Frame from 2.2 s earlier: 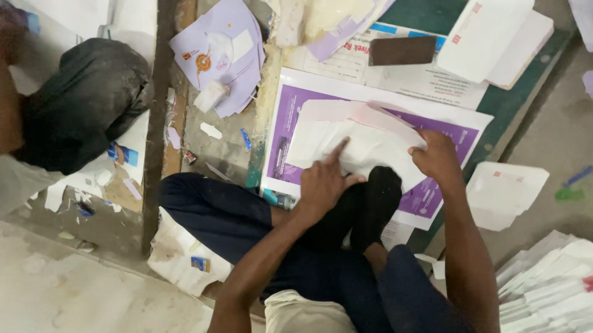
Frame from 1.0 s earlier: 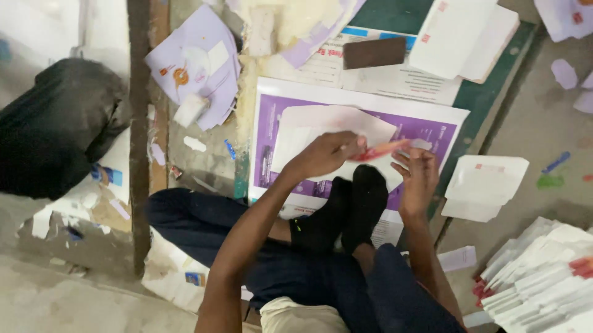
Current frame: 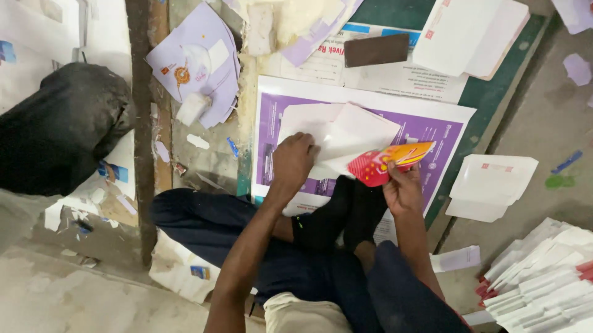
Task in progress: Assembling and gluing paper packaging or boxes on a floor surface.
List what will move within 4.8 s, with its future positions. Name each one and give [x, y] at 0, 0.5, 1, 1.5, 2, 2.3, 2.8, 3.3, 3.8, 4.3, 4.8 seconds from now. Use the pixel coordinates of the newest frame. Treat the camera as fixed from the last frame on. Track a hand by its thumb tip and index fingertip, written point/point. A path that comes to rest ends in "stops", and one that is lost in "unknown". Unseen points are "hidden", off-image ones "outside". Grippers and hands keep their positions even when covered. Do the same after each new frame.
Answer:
left hand: [324, 152]/[315, 144] [333, 145]/[329, 139] [334, 158]/[326, 147] [326, 154]/[320, 147] [334, 154]/[332, 139] [337, 155]/[333, 139] [363, 171]/[362, 161] [325, 160]/[322, 151] [336, 150]/[332, 147] [335, 155]/[333, 142] [331, 161]/[326, 150]

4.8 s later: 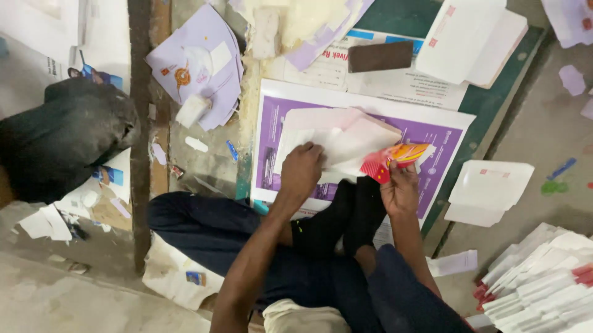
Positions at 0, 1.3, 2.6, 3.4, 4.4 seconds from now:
left hand: [335, 159]/[330, 148] [337, 162]/[334, 146] [338, 164]/[337, 150] [347, 164]/[340, 153] [361, 165]/[353, 142]

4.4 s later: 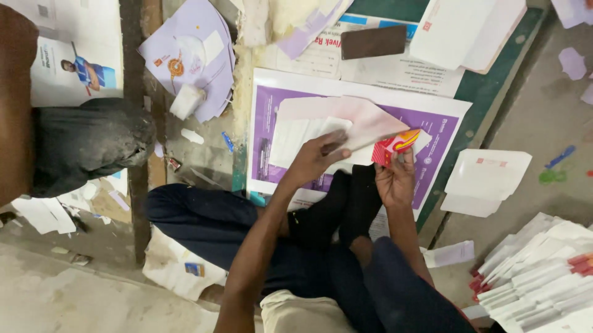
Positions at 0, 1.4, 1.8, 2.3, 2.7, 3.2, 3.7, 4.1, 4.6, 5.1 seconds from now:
left hand: [354, 155]/[346, 132] [351, 147]/[347, 131] [342, 156]/[338, 138] [356, 152]/[350, 139] [348, 150]/[346, 135] [356, 156]/[350, 145] [344, 158]/[342, 145] [351, 157]/[345, 143] [353, 158]/[348, 141] [358, 160]/[353, 143]
right hand: [394, 155]/[402, 137] [402, 163]/[411, 146] [405, 166]/[417, 147] [401, 162]/[414, 146] [402, 159]/[414, 142] [402, 162]/[414, 145] [403, 158]/[414, 143] stops

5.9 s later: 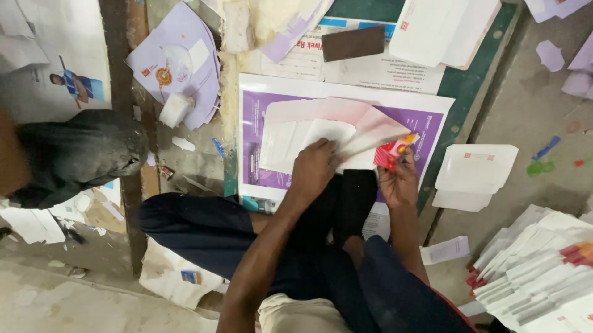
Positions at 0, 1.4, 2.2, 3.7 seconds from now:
stack of white envelope blanks with red and orange print: [339, 135] [340, 135] [332, 132] [358, 164]
left hand: [347, 158]/[342, 144] [344, 162]/[342, 149] [345, 165]/[348, 149] [331, 179]/[336, 162]
right hand: [396, 160]/[404, 146] [400, 161]/[406, 150] [357, 131]/[373, 130] [370, 171]/[374, 145]

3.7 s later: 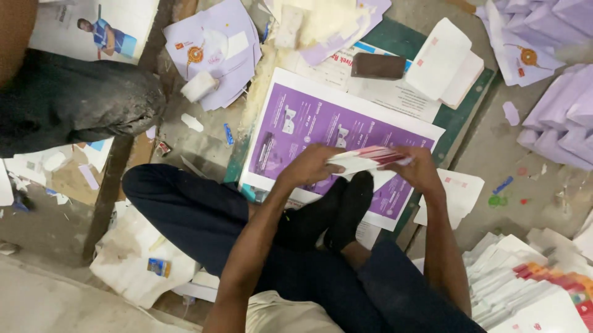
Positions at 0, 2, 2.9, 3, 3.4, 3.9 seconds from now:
stack of white envelope blanks with red and orange print: [369, 160] [375, 174] [361, 160] [357, 167] [356, 168] [364, 163]
left hand: [341, 171]/[348, 157] [347, 139]/[356, 143] [342, 158]/[335, 136] [335, 146]/[322, 128] [331, 141]/[324, 123] [334, 147]/[344, 131]
right hand: [380, 166]/[385, 145] [361, 200]/[371, 201] [373, 168]/[373, 163] [373, 172]/[374, 166] [373, 174]/[376, 167] [370, 169]/[373, 160]

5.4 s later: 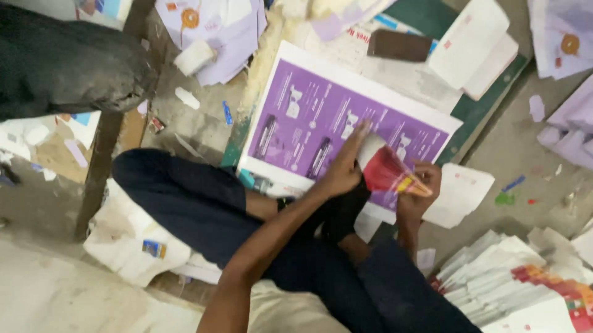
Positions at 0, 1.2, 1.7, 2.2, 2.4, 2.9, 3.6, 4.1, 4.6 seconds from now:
stack of white envelope blanks with red and orange print: [387, 169] [406, 183] [407, 224] [407, 220] [408, 217] [406, 213] [409, 218] stops
left hand: [363, 169]/[372, 132] [371, 176]/[386, 147] [396, 220]/[399, 213] [407, 210]/[408, 205] [406, 203]/[407, 203] [409, 200]/[406, 194] [393, 211]/[394, 212] [380, 221]/[385, 207] [388, 210]/[392, 211]
right hand: [399, 181]/[416, 172] [419, 183]/[421, 179] [421, 211]/[422, 208] [431, 258]/[427, 255] [437, 264]/[432, 262] [444, 279]/[435, 277] [414, 221]/[401, 225] [415, 212]/[400, 220] [398, 211]/[387, 211]

